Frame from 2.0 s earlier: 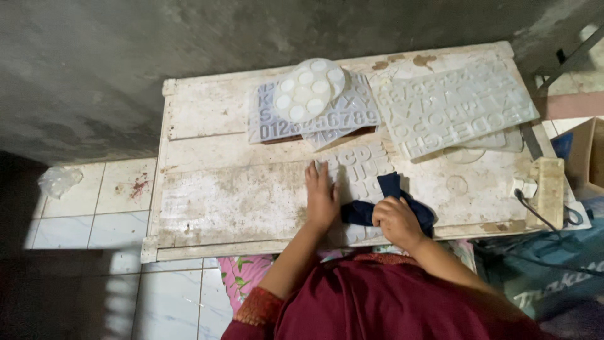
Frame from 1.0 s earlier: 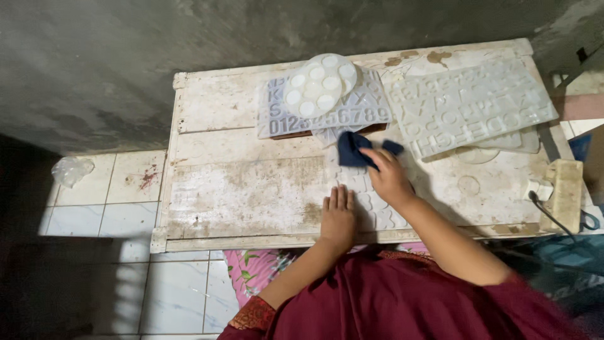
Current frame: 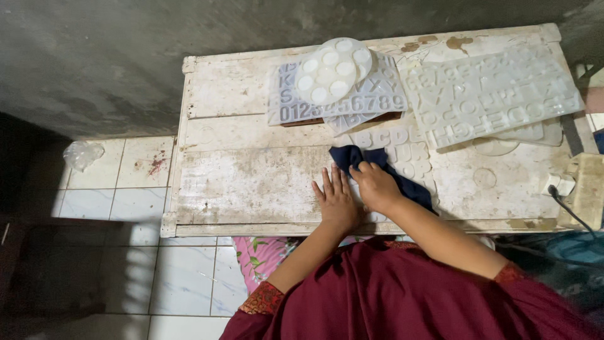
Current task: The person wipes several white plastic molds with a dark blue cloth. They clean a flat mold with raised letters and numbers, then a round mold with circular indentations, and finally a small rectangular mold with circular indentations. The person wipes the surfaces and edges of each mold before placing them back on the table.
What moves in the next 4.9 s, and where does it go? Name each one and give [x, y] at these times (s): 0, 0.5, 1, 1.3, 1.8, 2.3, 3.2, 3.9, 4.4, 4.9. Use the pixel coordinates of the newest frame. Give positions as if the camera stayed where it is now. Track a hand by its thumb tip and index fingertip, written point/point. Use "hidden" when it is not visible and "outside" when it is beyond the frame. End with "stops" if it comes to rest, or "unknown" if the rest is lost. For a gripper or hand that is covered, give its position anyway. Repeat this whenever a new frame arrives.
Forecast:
dark blue cloth: [379, 170] [366, 149] [364, 156] [365, 156] [356, 146] [368, 170] [391, 181] [381, 169] [385, 182] [387, 195]
left hand: [366, 208]/[341, 173] [372, 211]/[340, 172] [373, 210]/[340, 173] [369, 209]/[339, 172] [368, 211]/[333, 175] [349, 201]/[329, 174] [373, 209]/[354, 170] [356, 196]/[349, 170] [368, 210]/[347, 170] [358, 213]/[358, 189]
right hand: [359, 184]/[353, 175] [369, 166]/[364, 160] [369, 152]/[368, 150] [348, 171]/[337, 168] [353, 152]/[346, 138] [352, 182]/[344, 186] [393, 204]/[379, 170] [365, 187]/[366, 179] [369, 178]/[358, 174] [371, 198]/[379, 169]

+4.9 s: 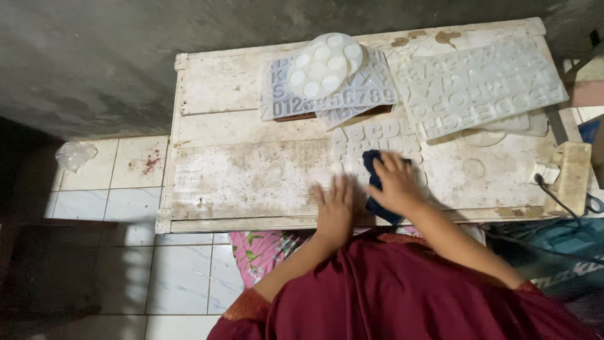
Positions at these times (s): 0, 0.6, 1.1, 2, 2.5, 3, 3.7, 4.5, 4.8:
dark blue cloth: [380, 187] [360, 179] [362, 184] [365, 220] [365, 187] [418, 183] [403, 161] [402, 176] [401, 183]
small white alphabet mold: [378, 165] [380, 165] [380, 169] [381, 170] [381, 168] [381, 171] [376, 169] [410, 205] [420, 150]
left hand: [352, 204]/[352, 181] [340, 221]/[346, 210] [346, 217]/[347, 170] [344, 218]/[348, 170] [368, 220]/[353, 160] [367, 221]/[353, 162] [369, 175]/[349, 147] [390, 230]/[407, 221] [377, 218]/[375, 187]
right hand: [365, 190]/[373, 162] [357, 194]/[342, 182] [366, 198]/[359, 176] [376, 220]/[363, 213] [369, 191]/[363, 179] [439, 182]/[440, 166] [410, 164]/[410, 149] [442, 174]/[392, 179] [429, 146]/[423, 145]

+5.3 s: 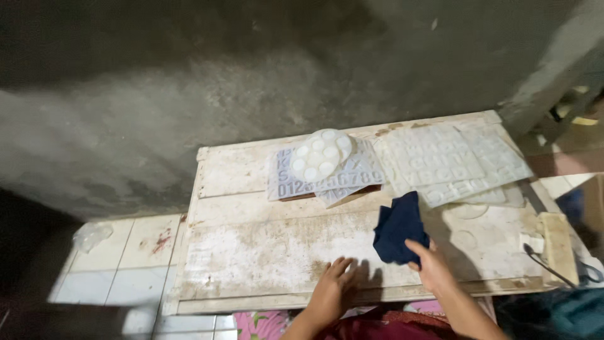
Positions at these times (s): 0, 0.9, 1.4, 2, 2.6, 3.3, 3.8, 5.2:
dark blue cloth: [400, 229] [390, 255] [452, 227] [402, 259] [377, 244] [380, 262] [386, 261] [393, 275]
round mold with circular indentations: [315, 160] [327, 171] [376, 255] [369, 275] [371, 261] [373, 265] [371, 263] [370, 271]
left hand: [353, 288]/[359, 266] [333, 184]/[330, 182] [368, 285]/[372, 277] [357, 261]/[349, 258] [371, 255]/[377, 234] [373, 265]/[375, 232] [373, 270]/[373, 235] [361, 252]/[369, 243]
right hand: [406, 242]/[412, 232] [402, 255]/[412, 243] [461, 221]/[468, 216] [371, 265]/[373, 259] [380, 249]/[375, 236] [380, 267]/[374, 252] [388, 258]/[382, 246] [398, 261]/[392, 247]

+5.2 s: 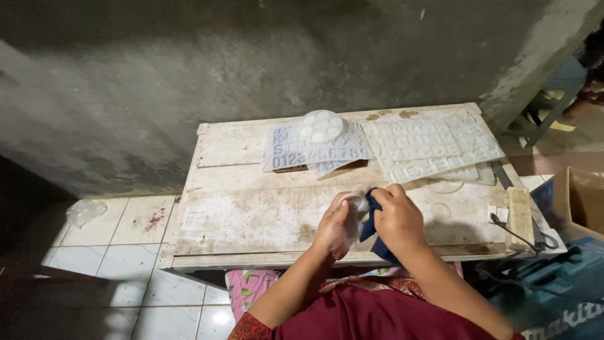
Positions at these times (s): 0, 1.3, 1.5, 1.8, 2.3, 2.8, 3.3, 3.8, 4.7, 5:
dark blue cloth: [376, 219] [366, 196] [372, 202] [378, 200] [383, 219] [391, 212] [378, 209] [381, 214] [387, 216] [377, 207]
left hand: [348, 199]/[356, 192] [347, 199]/[351, 188] [355, 198]/[360, 184] [350, 200]/[356, 190] [348, 196]/[353, 185] [335, 194]/[342, 183] [354, 205]/[357, 190] [355, 198]/[359, 182] [342, 200]/[346, 182] [358, 210]/[362, 200]
right hand: [381, 207]/[376, 194] [368, 201]/[360, 184] [370, 198]/[367, 189] [378, 196]/[376, 185] [367, 201]/[368, 193] [391, 189]/[394, 179] [373, 200]/[371, 187] [370, 201]/[371, 191] [380, 194]/[381, 184] [376, 195]/[374, 184]

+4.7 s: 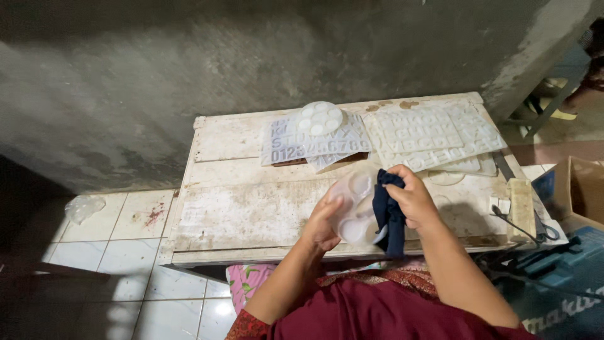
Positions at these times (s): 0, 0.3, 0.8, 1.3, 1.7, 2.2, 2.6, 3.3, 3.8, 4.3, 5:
dark blue cloth: [389, 210] [378, 201] [374, 195] [381, 199] [387, 194] [389, 203] [393, 198] [369, 188] [393, 194] [371, 201] [380, 211]
round mold with circular indentations: [357, 206] [359, 219] [363, 218] [361, 213] [359, 198] [366, 217] [357, 215] [360, 210] [354, 204] [356, 219] [353, 200]
left hand: [343, 194]/[347, 176] [359, 203]/[362, 193] [355, 192]/[358, 187] [357, 200]/[361, 189] [343, 188]/[347, 180] [335, 194]/[353, 182] [348, 190]/[354, 186] [353, 195]/[360, 189] [336, 187]/[344, 183] [330, 197]/[345, 187] [333, 186]/[337, 176]
right hand: [381, 187]/[382, 177] [377, 189]/[375, 178] [369, 191]/[369, 177] [373, 180]/[378, 175] [394, 173]/[403, 158] [382, 189]/[382, 177] [361, 198]/[353, 185] [367, 182]/[365, 179] [404, 178]/[413, 161] [364, 203]/[360, 193] [370, 196]/[372, 185]

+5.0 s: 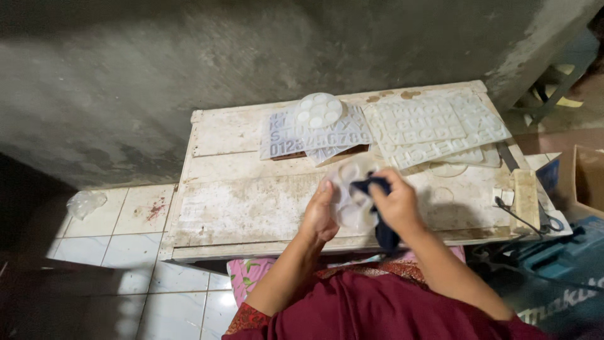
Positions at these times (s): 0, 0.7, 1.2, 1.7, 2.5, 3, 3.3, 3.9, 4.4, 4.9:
dark blue cloth: [380, 204] [360, 196] [371, 191] [388, 190] [375, 169] [370, 183] [394, 179] [381, 221] [379, 190] [376, 183]
round mold with circular indentations: [353, 194] [351, 190] [354, 187] [350, 185] [349, 185] [348, 190] [349, 188] [349, 188] [364, 211] [351, 200]
left hand: [332, 180]/[337, 169] [334, 184]/[344, 178] [334, 178]/[340, 172] [324, 176]/[332, 172] [331, 177]/[336, 175] [327, 182]/[333, 178] [330, 180]/[336, 176] [326, 178]/[332, 174] [334, 186]/[351, 180] [342, 181]/[350, 183]
right hand: [370, 189]/[372, 178] [361, 205]/[349, 197] [363, 193]/[362, 180] [394, 166]/[404, 163] [364, 173]/[378, 177] [355, 193]/[340, 186] [372, 190]/[361, 189] [372, 189]/[367, 179] [371, 185]/[371, 177] [362, 175]/[364, 169]

